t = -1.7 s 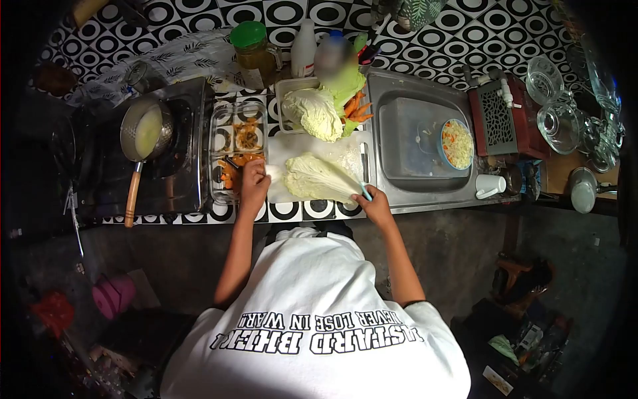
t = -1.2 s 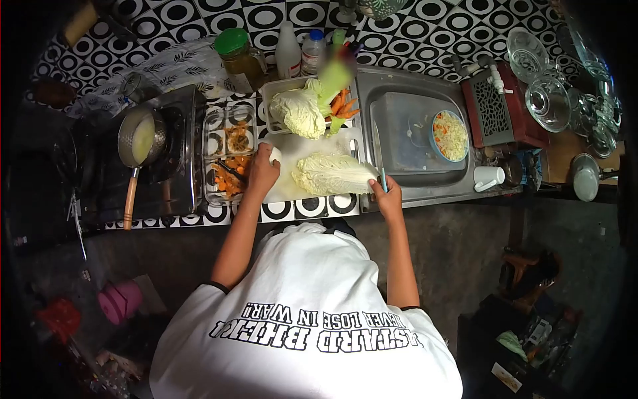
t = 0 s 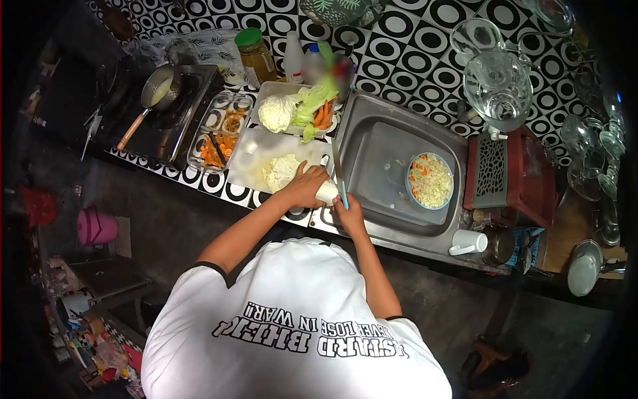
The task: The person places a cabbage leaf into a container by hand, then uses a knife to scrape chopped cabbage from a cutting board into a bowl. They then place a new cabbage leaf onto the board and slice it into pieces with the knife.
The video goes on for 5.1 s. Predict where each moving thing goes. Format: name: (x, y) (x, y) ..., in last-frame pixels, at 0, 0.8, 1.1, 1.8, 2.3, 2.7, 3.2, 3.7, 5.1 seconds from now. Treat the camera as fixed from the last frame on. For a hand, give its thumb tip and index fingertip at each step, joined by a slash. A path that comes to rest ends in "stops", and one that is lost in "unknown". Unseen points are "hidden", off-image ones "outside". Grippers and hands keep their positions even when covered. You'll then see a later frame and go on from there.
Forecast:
knife with light blue handle: (339, 176) (341, 176) (335, 181) (313, 178) (302, 180) (296, 184) (297, 175) (299, 171) (295, 169)
large napa cabbage leaf: (300, 180) (269, 175) (278, 171) (276, 174) (272, 168) stops
left hand: (320, 205)/(328, 179) (303, 177)/(298, 150) (308, 173)/(297, 145) (300, 184)/(299, 163) (291, 176)/(291, 158) (284, 167)/(284, 151) (291, 176)/(289, 156) stops
right hand: (335, 198)/(335, 201) (337, 201)/(334, 204) (333, 206)/(330, 208) (325, 210)/(326, 192) (311, 212)/(313, 192) (305, 218)/(308, 196) (314, 209)/(310, 183) (313, 206)/(311, 181) (311, 208)/(306, 177)

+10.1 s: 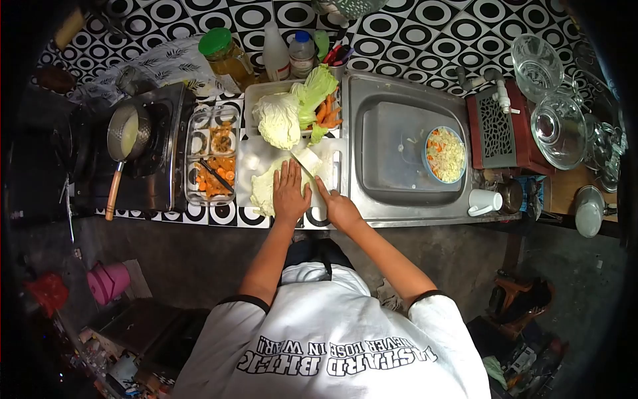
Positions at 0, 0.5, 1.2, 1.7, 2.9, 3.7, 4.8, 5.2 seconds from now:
knife with light blue handle: (309, 174) (312, 178) (320, 187) (323, 194) (352, 187) (300, 183) (294, 180) (292, 178)

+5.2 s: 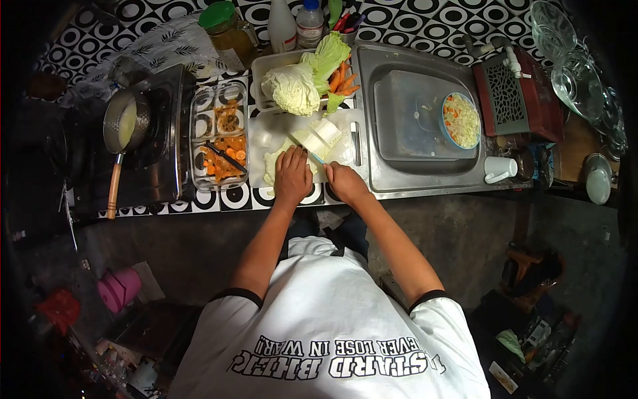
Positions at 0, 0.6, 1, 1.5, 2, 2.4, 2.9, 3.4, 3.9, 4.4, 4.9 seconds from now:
knife with light blue handle: (309, 152) (308, 151) (310, 152) (310, 154) (309, 153) (312, 157) (316, 159) (320, 165) (322, 168) (324, 171) (329, 176)
left hand: (308, 167)/(304, 152) (307, 167)/(305, 150) (308, 166)/(305, 151) (312, 169)/(306, 152) (312, 178)/(307, 155) stops
right hand: (326, 166)/(332, 173) (326, 164)/(330, 174) (324, 165)/(329, 174) (323, 167)/(329, 176) (323, 167)/(329, 177) (326, 170)/(331, 180) (333, 177)/(337, 187) (338, 182)/(341, 193) (338, 188)/(342, 196) (339, 192)/(342, 201) (346, 197)/(347, 206)

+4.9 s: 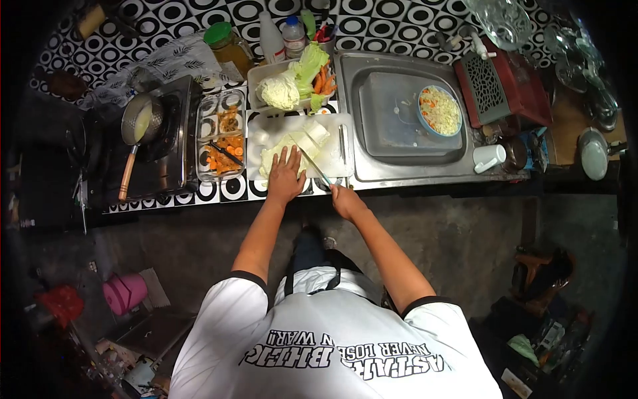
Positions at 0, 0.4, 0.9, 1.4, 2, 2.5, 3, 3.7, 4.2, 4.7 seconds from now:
knife with light blue handle: (316, 168) (325, 180) (320, 174) (314, 163) (320, 168) (310, 164) (295, 157) (288, 161) stops
left hand: (303, 172)/(299, 151) (302, 172)/(299, 151) (300, 173)/(298, 153) (300, 171)/(298, 152) (273, 170)/(269, 155) (284, 176)/(284, 159) stops
right hand: (331, 185)/(334, 196) (342, 198)/(345, 207) (341, 193)/(346, 204) (333, 184)/(337, 194) (344, 198)/(346, 196) (334, 198)/(329, 177) (320, 192)/(310, 169) (313, 195)/(304, 170) (313, 196)/(302, 168) (312, 194)/(301, 165)

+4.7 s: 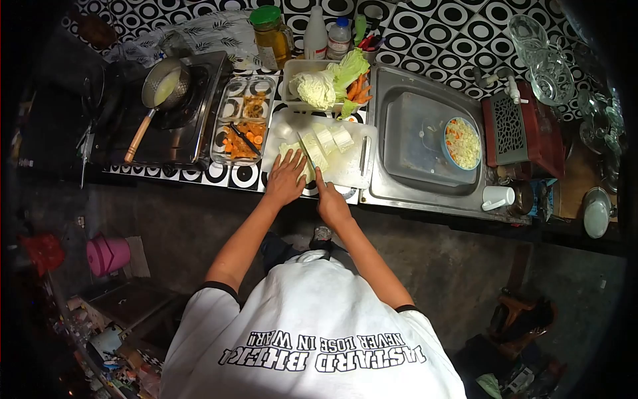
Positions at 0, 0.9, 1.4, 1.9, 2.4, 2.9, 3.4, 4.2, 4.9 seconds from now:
knife with light blue handle: (308, 158) (307, 156) (307, 159) (310, 162) (312, 167) (315, 170) (313, 163) (350, 178) (362, 155)
left hand: (302, 177)/(304, 157) (301, 179)/(304, 157) (302, 180)/(303, 156) (304, 178)/(304, 154) (302, 180)/(304, 155) (294, 171)/(299, 151) (268, 169)/(272, 156) (294, 158)/(297, 142) (295, 132)/(289, 113)
right hand: (324, 199)/(320, 167) (323, 199)/(319, 166) (322, 196)/(317, 164) (325, 203)/(322, 170) (327, 212)/(324, 180) (334, 215)/(331, 186) (326, 188)/(328, 175) (350, 205)/(356, 204) (375, 180)/(372, 176)

